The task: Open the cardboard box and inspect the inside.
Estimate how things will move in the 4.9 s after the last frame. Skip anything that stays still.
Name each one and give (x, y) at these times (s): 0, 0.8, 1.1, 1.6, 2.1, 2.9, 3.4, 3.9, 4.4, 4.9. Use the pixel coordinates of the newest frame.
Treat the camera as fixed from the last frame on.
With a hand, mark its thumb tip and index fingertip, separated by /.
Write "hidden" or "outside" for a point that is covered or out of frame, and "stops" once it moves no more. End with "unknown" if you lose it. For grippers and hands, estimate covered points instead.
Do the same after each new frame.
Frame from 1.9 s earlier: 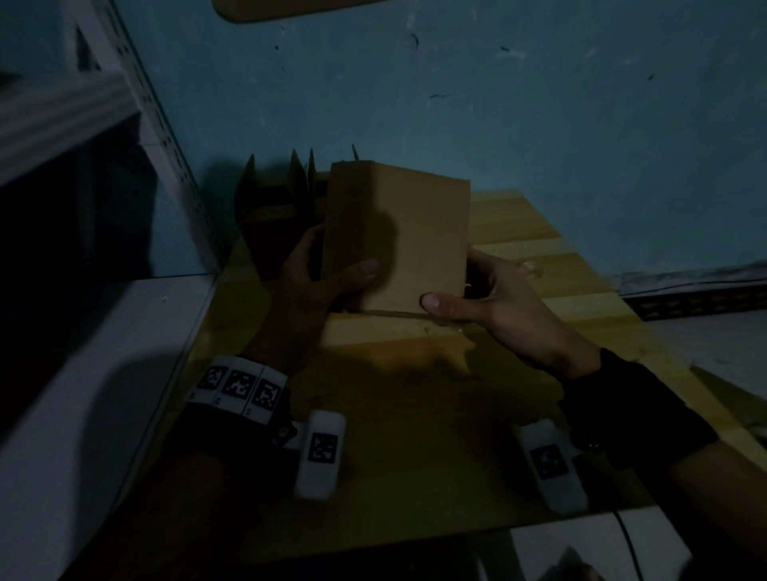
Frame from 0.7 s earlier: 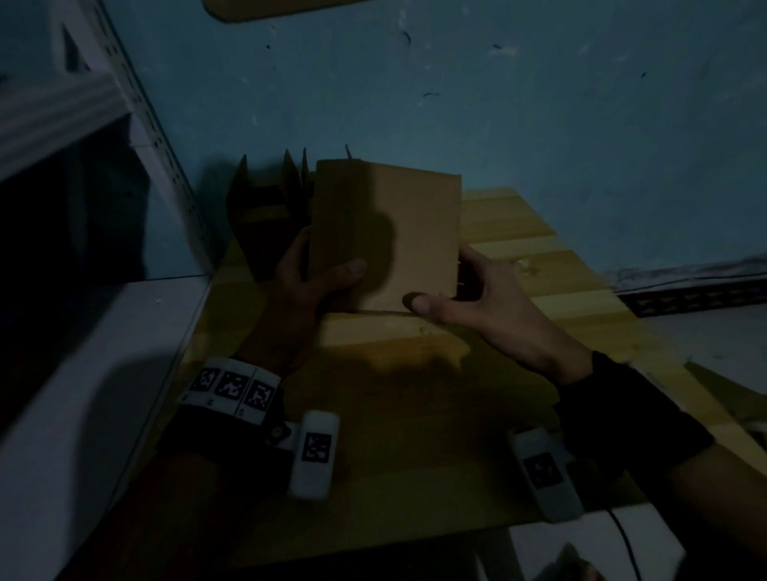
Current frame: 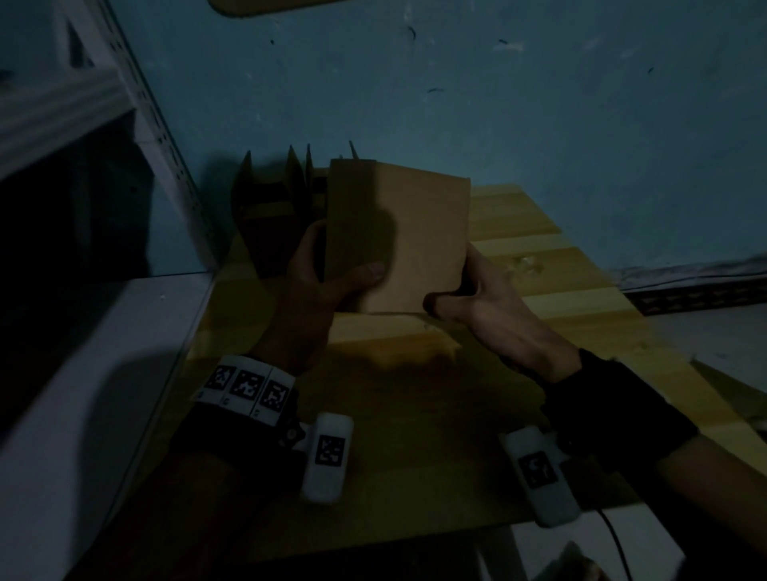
closed brown cardboard box: (397, 237) (390, 240) (388, 238) (379, 230) (381, 236) (357, 219) (355, 222) (358, 224) (388, 262) (389, 279)
strip of clear tape: hidden hidden hidden hidden (438, 287) (442, 271) (437, 269) (440, 274) (446, 261) (446, 283)
left hand: (377, 268)/(352, 218) (370, 263)/(344, 223) (366, 261)/(343, 224) (349, 252)/(341, 223) (363, 251)/(337, 224) (327, 228)/(321, 216) (323, 231)/(321, 218) (327, 230)/(328, 218) (346, 244)/(368, 248) (344, 250)/(372, 257)
right hand: (423, 302)/(426, 244) (424, 309)/(418, 260) (432, 311)/(421, 256) (442, 273)/(442, 224) (434, 289)/(436, 273) (457, 265)/(456, 265) (434, 294)/(437, 242) (436, 279)/(442, 266) (453, 250)/(461, 249) (465, 242)/(461, 250)

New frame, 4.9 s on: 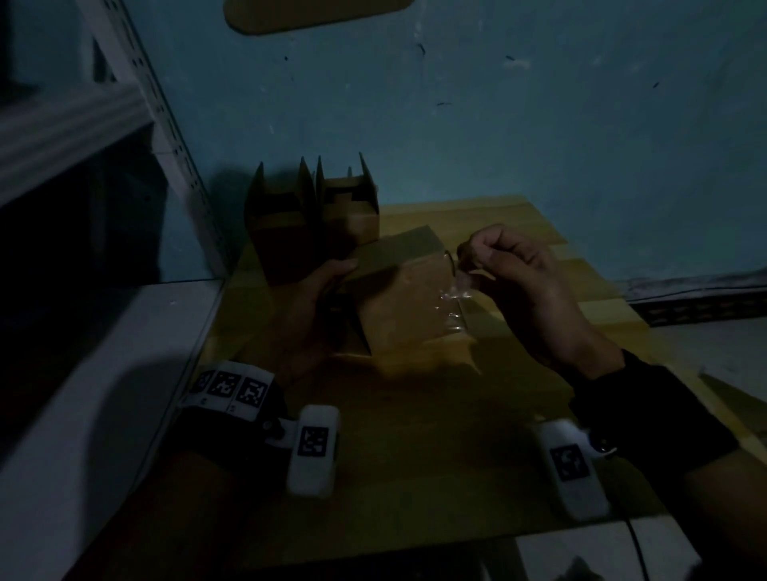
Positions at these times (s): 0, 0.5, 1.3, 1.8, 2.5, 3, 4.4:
closed brown cardboard box: (399, 289) (399, 288) (388, 272) (408, 273) (409, 276) (396, 271) (394, 262)
strip of clear tape: (455, 294) (454, 294) (456, 295) (473, 285) (456, 282) stops
left hand: (356, 261)/(382, 267) (358, 261)/(379, 264) (373, 259)/(346, 261) (364, 249)/(347, 258) (434, 345)/(393, 236) (410, 329)/(375, 232) (405, 322)/(374, 229)
right hand: (474, 254)/(470, 262) (447, 292)/(479, 281) (451, 290)/(481, 288) (467, 268)/(494, 279) (467, 247)/(469, 256) (461, 257)/(460, 266) (469, 266)/(471, 286)

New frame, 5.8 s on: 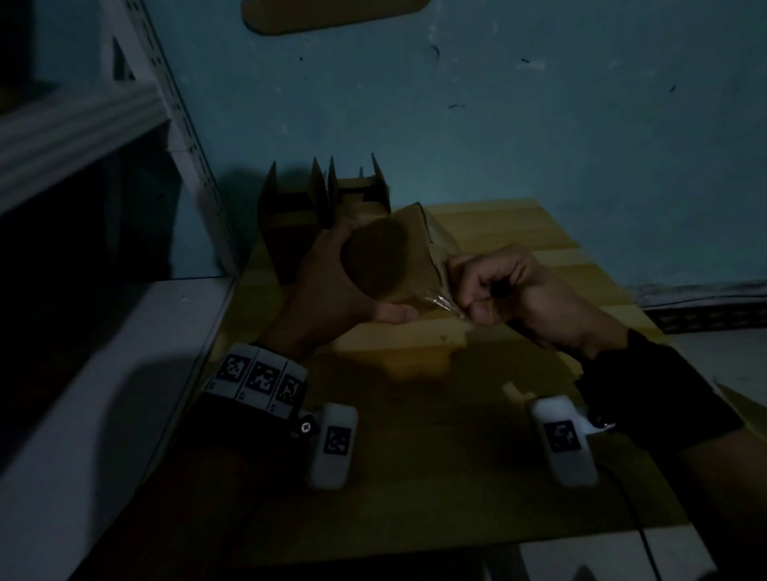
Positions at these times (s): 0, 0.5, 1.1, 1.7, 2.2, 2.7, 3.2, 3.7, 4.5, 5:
closed brown cardboard box: (401, 260) (397, 257) (388, 256) (398, 262) (405, 264) (406, 263) (415, 268) (417, 265) (431, 288) (433, 302)
strip of clear tape: (449, 292) (451, 279) (434, 264) (444, 253) (577, 212) (540, 258) (519, 293) (523, 273) (535, 274) (550, 277)
left hand: (416, 313)/(375, 230) (409, 309)/(374, 230) (399, 301)/(360, 231) (402, 305)/(371, 235) (397, 307)/(367, 236) (399, 305)/(369, 232) (407, 307)/(380, 237) (410, 310)/(383, 233) (430, 345)/(415, 243) (424, 352)/(426, 251)
right hand: (462, 312)/(467, 316) (472, 276)/(487, 291) (436, 287)/(467, 277) (459, 247)/(487, 256) (592, 200)/(579, 226) (543, 258)/(549, 249) (516, 296)/(526, 295) (516, 264)/(540, 297) (538, 270)/(540, 287) (556, 279)/(560, 272)

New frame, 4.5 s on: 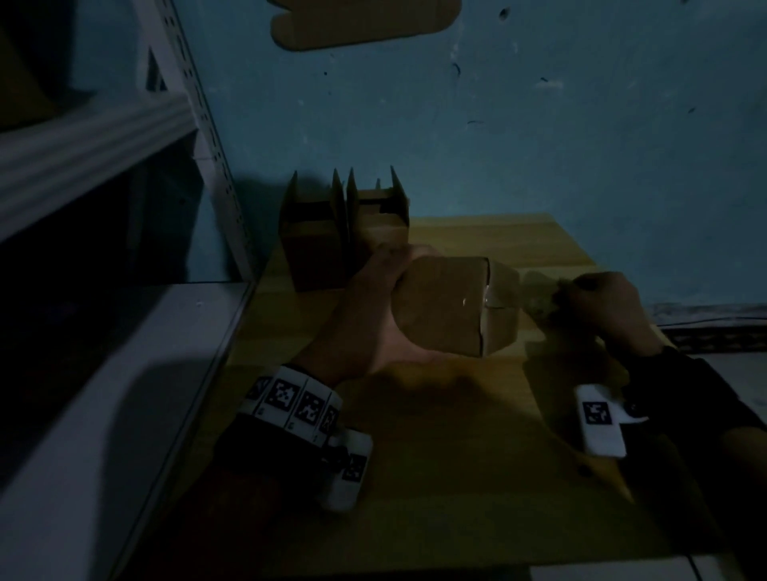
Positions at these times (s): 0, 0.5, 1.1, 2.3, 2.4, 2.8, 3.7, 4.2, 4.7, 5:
closed brown cardboard box: (453, 303) (454, 317) (432, 301) (426, 315) (426, 310) (422, 308) (406, 277) (428, 274) (432, 268) (431, 264)
strip of clear tape: (552, 291) (567, 294) hidden hidden hidden (569, 297) stops
left hand: (451, 359)/(438, 257) (443, 366)/(449, 265) (412, 343)/(431, 257) (411, 301)/(413, 297) (412, 304)/(415, 299) (420, 311)/(412, 298) (393, 283)/(400, 262) (384, 258)/(392, 260) (389, 257)/(396, 248) (385, 258)/(398, 242)
right hand: (556, 286)/(558, 304) (574, 296)/(579, 289) (511, 255)/(491, 259) (477, 296)/(460, 268) (480, 295)/(462, 265) (467, 327)/(453, 265) (462, 312)/(463, 250) (455, 314)/(476, 236) (459, 336)/(483, 227) (469, 328)/(490, 233)

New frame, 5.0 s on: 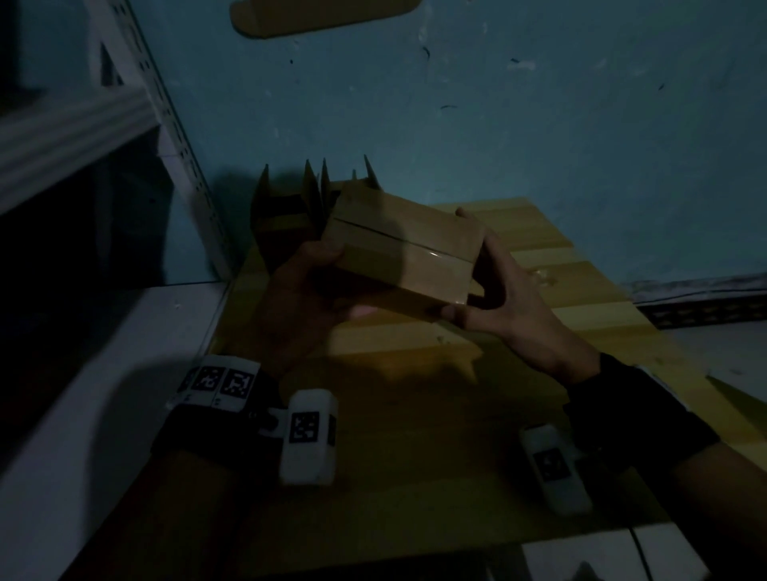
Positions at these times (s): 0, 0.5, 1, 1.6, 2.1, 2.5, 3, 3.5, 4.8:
closed brown cardboard box: (401, 252) (397, 252) (400, 256) (406, 259) (411, 264) (414, 261) (411, 262) (397, 254) (391, 253)
left hand: (350, 247)/(369, 231) (351, 247)/(366, 229) (361, 244)/(365, 234) (359, 258)/(375, 242) (368, 274)/(376, 252) (374, 255)/(369, 255) (370, 262)/(371, 249) (349, 248)/(361, 229) (338, 242)/(351, 225)
right hand: (443, 314)/(462, 217) (451, 302)/(472, 199) (463, 303)/(453, 223) (454, 303)/(445, 235) (450, 310)/(443, 248) (455, 307)/(448, 247) (483, 313)/(447, 254) (471, 305)/(453, 233) (454, 309)/(447, 236)

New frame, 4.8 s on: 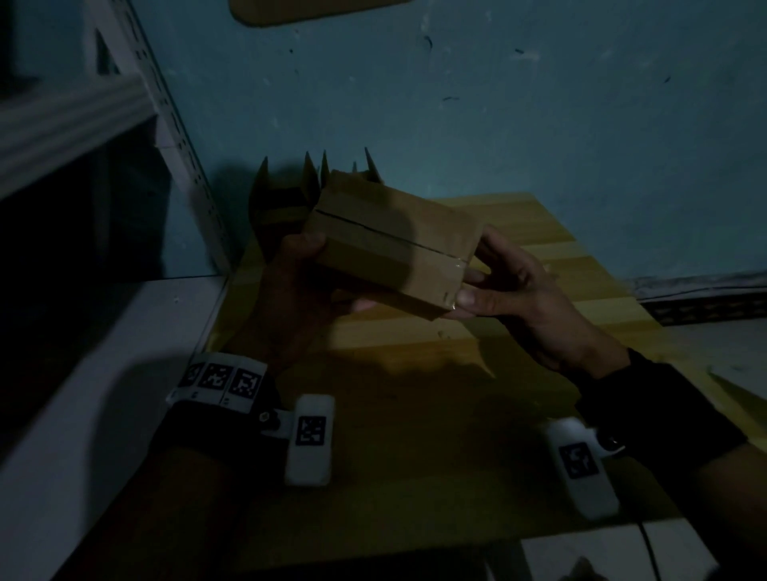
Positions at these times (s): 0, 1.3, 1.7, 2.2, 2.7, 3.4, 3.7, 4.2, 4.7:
closed brown cardboard box: (391, 246) (406, 253) (410, 253) (380, 254) (400, 271) (439, 256) (434, 269) (428, 265) (415, 271)
left hand: (337, 233)/(350, 217) (356, 249)/(368, 241) (363, 248)/(369, 237) (323, 226)/(348, 231) (333, 267)/(343, 261) (382, 243)/(371, 223) (407, 278)/(392, 224) (397, 281)/(387, 234) (395, 293)/(386, 237)
right hand: (455, 303)/(448, 228) (459, 314)/(443, 243) (442, 315)/(447, 240) (455, 290)/(443, 236) (468, 274)/(466, 249) (441, 303)/(456, 205) (439, 317)/(446, 220) (433, 306)/(465, 199) (422, 309)/(448, 215)

